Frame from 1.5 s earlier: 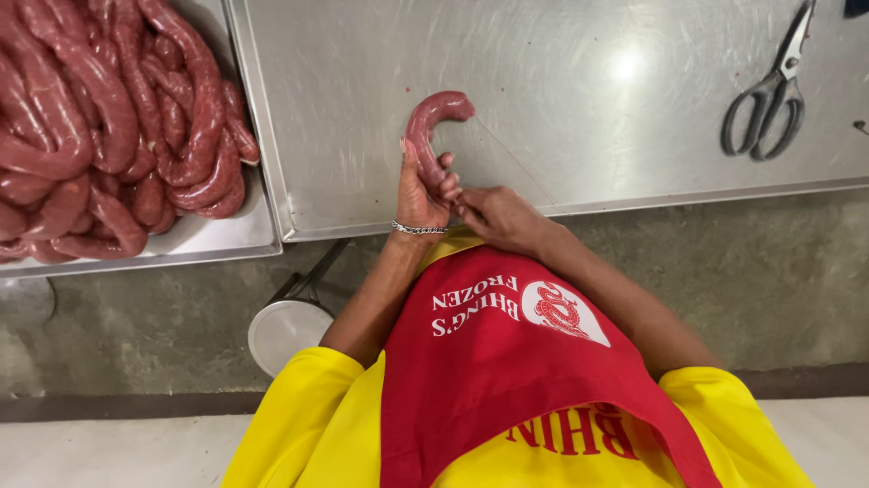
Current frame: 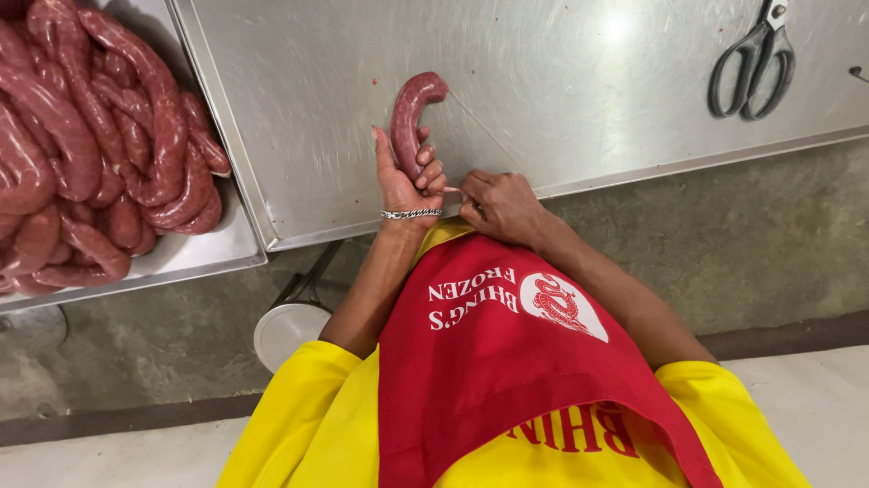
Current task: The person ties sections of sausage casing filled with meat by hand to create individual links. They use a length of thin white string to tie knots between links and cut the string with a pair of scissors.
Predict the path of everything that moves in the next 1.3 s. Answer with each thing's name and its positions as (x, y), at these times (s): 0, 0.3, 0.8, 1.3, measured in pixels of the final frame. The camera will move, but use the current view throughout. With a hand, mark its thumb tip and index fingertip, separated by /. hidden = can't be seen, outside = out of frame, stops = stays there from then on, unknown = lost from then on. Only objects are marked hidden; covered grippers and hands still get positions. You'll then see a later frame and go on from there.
curved red sausage link: (405, 122) (403, 130) (413, 130) (466, 171)
thin white string: (486, 130) (479, 141) (493, 147) (498, 199)
left hand: (370, 131)/(422, 134) (352, 129)/(421, 134) (359, 114)/(424, 127) (459, 136)/(498, 143)
right hand: (464, 204)/(471, 199) (483, 202)/(493, 201) (499, 229)/(501, 226) (520, 190)/(519, 187)

